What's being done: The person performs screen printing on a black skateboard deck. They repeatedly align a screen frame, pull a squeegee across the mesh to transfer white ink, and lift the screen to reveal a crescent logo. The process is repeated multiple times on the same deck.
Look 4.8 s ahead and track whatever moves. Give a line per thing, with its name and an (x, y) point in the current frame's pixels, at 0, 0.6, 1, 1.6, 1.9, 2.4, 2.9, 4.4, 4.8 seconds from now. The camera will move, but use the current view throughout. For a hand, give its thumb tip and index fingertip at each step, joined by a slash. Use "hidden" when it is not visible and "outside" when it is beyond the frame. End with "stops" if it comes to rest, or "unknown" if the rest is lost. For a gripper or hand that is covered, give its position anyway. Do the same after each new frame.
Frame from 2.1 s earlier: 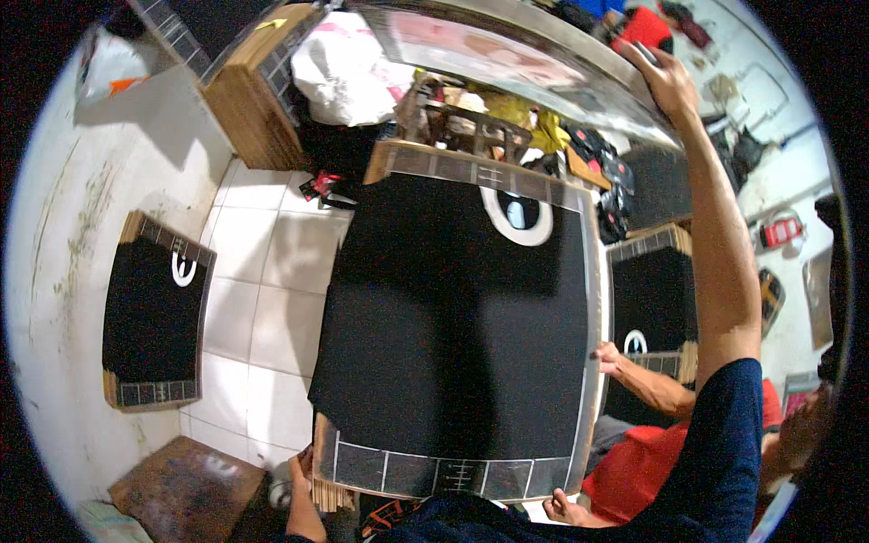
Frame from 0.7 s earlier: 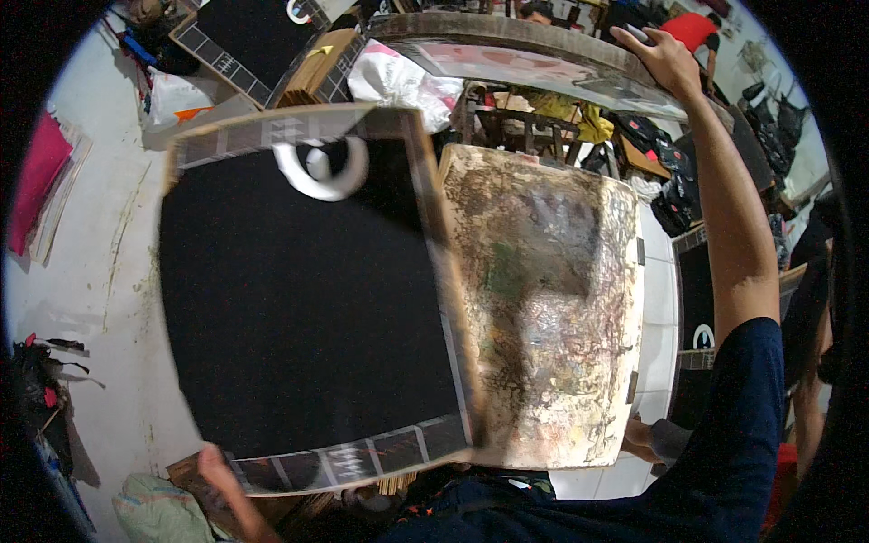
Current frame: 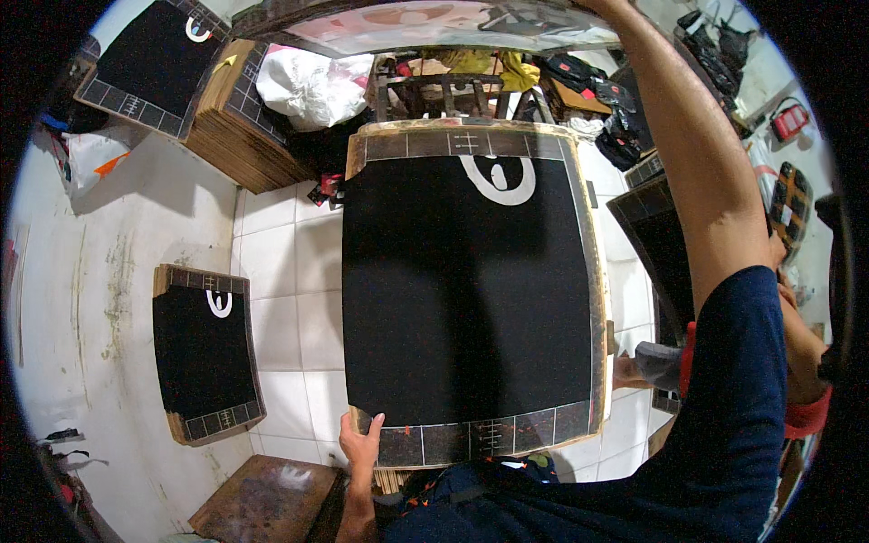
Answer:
wooden screen printing frame: (428, 19) (441, 32) (424, 17) (456, 156) (452, 162) (447, 168) (449, 166) (448, 171) (457, 165)
small squeegee: hidden hidden hidden (512, 203) (505, 184) (481, 154) (510, 190) (497, 153) (506, 203)
left hand: (381, 414)/(357, 411) (374, 408)/(340, 407) (375, 403)/(346, 405) (336, 221)/(360, 233) (423, 265)/(392, 231) (414, 269)/(390, 232) (417, 267)/(392, 230) (415, 267)/(392, 230) (407, 256)/(392, 233)
right hand: outside outside outside (502, 212)/(510, 193) (514, 194)/(504, 181) (491, 157)/(478, 144) (520, 188)/(511, 182) (504, 160)/(498, 147) (517, 208)/(509, 195)

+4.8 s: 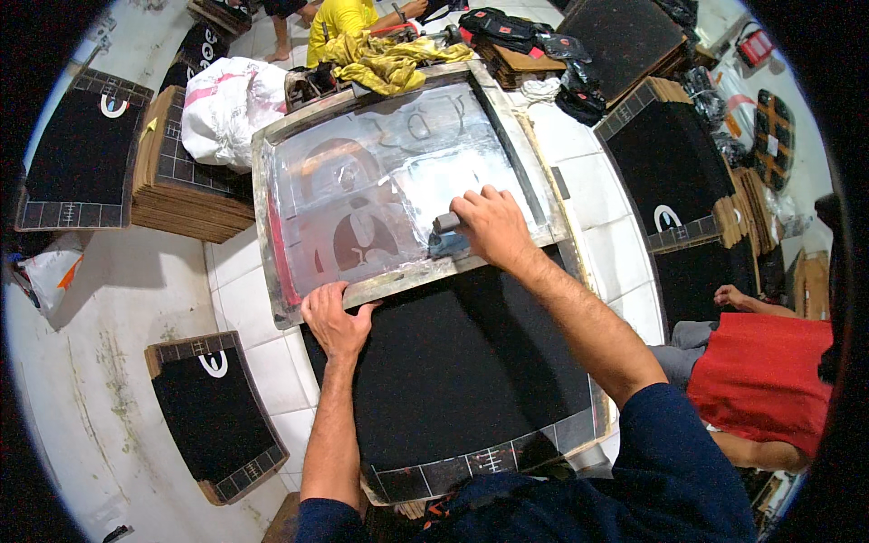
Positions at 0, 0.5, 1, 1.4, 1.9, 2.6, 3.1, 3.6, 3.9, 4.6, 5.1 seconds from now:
wooden screen printing frame: (396, 187) (388, 188) (399, 188) (395, 190) (395, 186) (336, 49) (315, 20) (316, 23) (305, 37) (312, 46) (299, 55)
small squeegee: (459, 223) (435, 147) (458, 222) (457, 215) (450, 207) hidden hidden hidden outside outside hidden
board with black printed fabric: hidden hidden hidden hidden hidden hidden hidden (321, 373) (240, 445) (329, 391) (448, 317)
left hand: (368, 302)/(344, 284) (375, 307)/(343, 288) (375, 305)/(345, 288) (378, 307)/(347, 290) (376, 308)/(347, 290) (253, 321)/(212, 317) (388, 463)/(384, 459) (324, 465)/(324, 464) outside (310, 540)/(328, 542) (366, 451)/(366, 461)
right hand: (474, 225)/(460, 213) (436, 155)/(428, 142) (474, 218)/(462, 209) (468, 227)/(455, 205) (465, 210)/(453, 194) outside outside outside outside outside outside

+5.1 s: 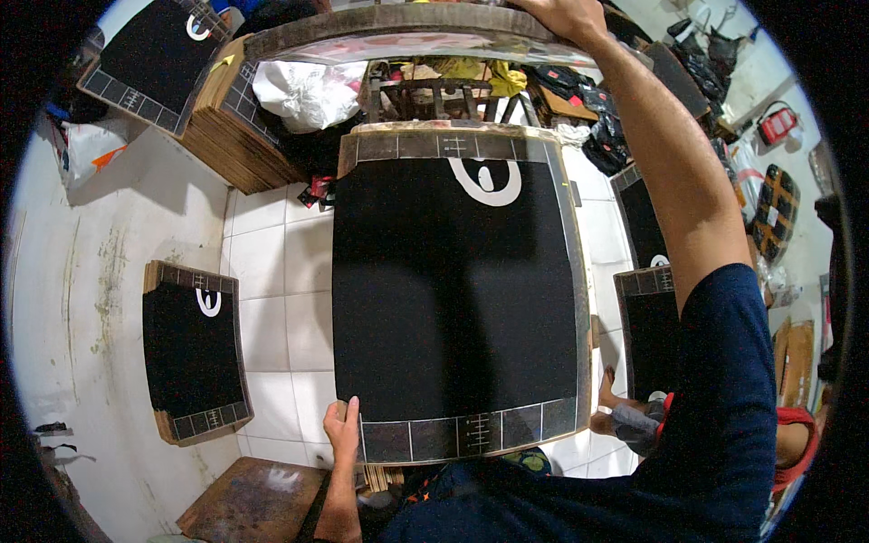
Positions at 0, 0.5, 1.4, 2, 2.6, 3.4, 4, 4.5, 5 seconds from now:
wooden screen printing frame: (428, 34) (424, 23) (442, 32) (444, 157) (438, 166) (442, 162) (441, 163) (448, 160) (441, 160)
small squeegee: hidden hidden hidden (489, 206) (483, 176) (490, 198) (488, 182) (493, 184) (477, 134)
left hand: (354, 399)/(350, 412) (364, 406)/(345, 411) (351, 368)/(317, 370) (364, 236)/(343, 242) (419, 260)/(391, 225) (422, 252)/(398, 228) (417, 254)/(395, 230) stops
right hand: outside outside outside (485, 216)/(493, 201) (493, 180)/(487, 170) (497, 205)/(499, 192) (494, 192)/(492, 180) (507, 197)/(499, 180) (483, 146)/(480, 131)

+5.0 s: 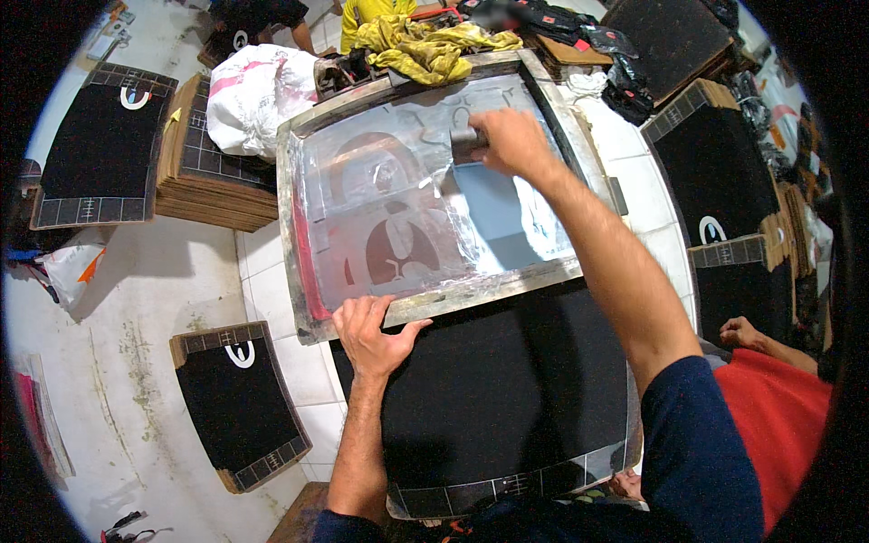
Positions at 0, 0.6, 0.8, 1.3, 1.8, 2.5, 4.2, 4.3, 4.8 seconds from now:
wooden screen printing frame: (432, 193) (377, 161) (377, 89) (357, 4) outside (360, 29) (335, 33) (333, 33) (416, 147)
small squeegee: (474, 140) (554, 156) outside hidden hidden outside hidden hidden (524, 102)
board with black printed fabric: hidden hidden hidden hidden (398, 386) outside (490, 341) (488, 338) (481, 370)
left hand: (424, 321)/(393, 300) (399, 266)/(338, 230) (274, 286)/(226, 265) (416, 473)/(421, 476) (414, 481)/(415, 481) outside (405, 463)/(376, 462) (405, 457)/(379, 458) (239, 317)/(267, 268)
right hand: (485, 156)/(477, 134) (519, 172)/(561, 135) outside unknown

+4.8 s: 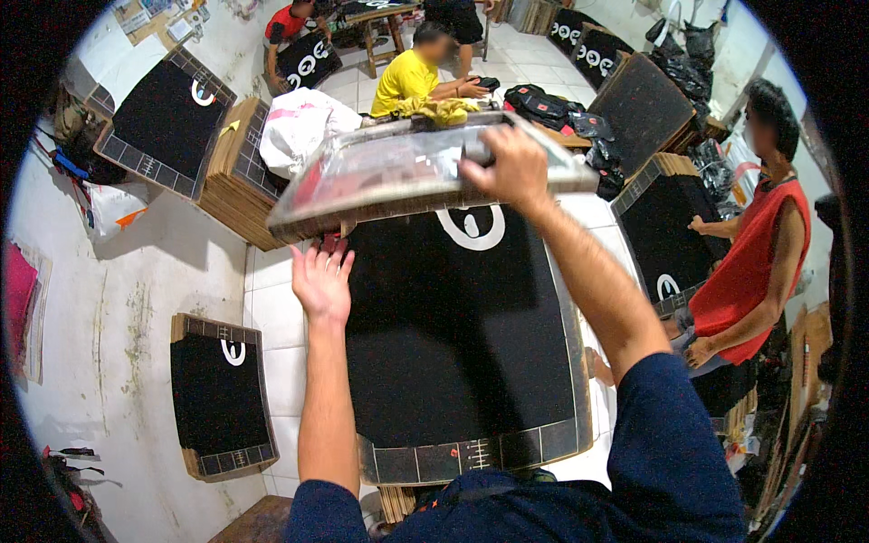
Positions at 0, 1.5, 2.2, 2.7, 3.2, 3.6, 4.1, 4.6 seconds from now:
wooden screen printing frame: (428, 170) (426, 223) (430, 220) (428, 221) (422, 219) (421, 219) (418, 218) (396, 152)
small squeegee: (483, 152) (465, 193) (479, 241) (478, 231) (484, 239) (483, 225) (492, 257) (498, 104)
left hand: (295, 249)/(316, 233) (416, 310)/(383, 282) (411, 305)/(389, 285) (410, 308)/(389, 286) (410, 300)/(388, 283) (412, 302)/(390, 285) (414, 301)/(390, 283) (358, 179)/(327, 154)
right hand: (459, 163)/(483, 142) (472, 201)/(468, 193) (477, 250)/(481, 236) (484, 236)/(481, 228) (491, 245)/(485, 231) (488, 236)/(483, 215) (505, 261)/(494, 249) (469, 123)/(502, 101)

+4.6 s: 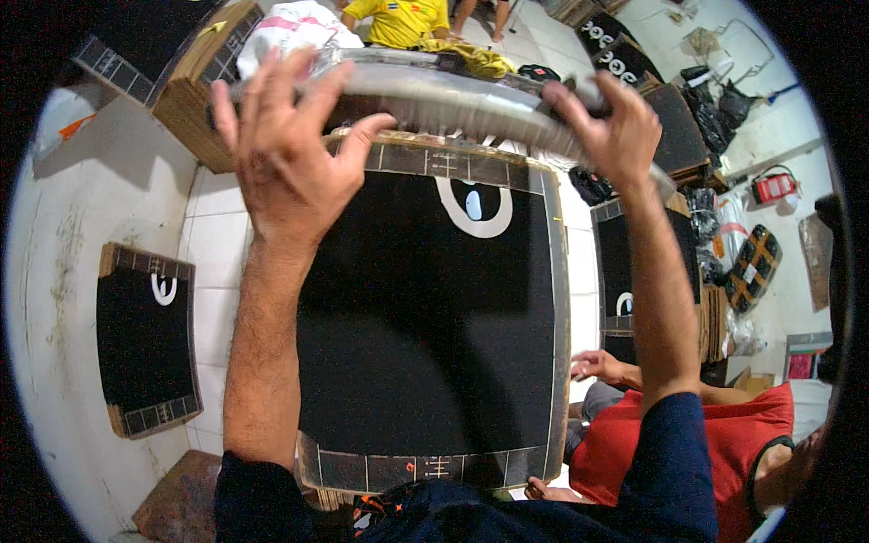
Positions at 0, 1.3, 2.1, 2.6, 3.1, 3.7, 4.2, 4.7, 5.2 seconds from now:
wooden screen printing frame: (441, 98) (451, 14) (461, 41) (459, 36) (458, 21) (450, 30) (481, 51) (435, 185) (420, 190)
small squeegee: (587, 92) (607, 5) (565, 12) (587, 13) hidden hidden (578, 25) (474, 238) (470, 183)
board with black printed fabric: hidden (268, 364) (199, 427) (416, 328) (426, 326) (427, 325) (435, 330) stops
left hand: (376, 119)/(343, 70) (260, 429)/(261, 435) outside (285, 405)/(282, 409) (312, 415)/(295, 412) (310, 413)/(284, 411) (303, 357)/(272, 355) (320, 254)/(302, 263) (373, 291)/(350, 251)
right hand: (548, 99)/(586, 90) outside (536, 12)/(564, 8) (551, 7)/outside outside outside (533, 21)/(572, 13) (463, 245)/(480, 231) (477, 193)/(475, 181)

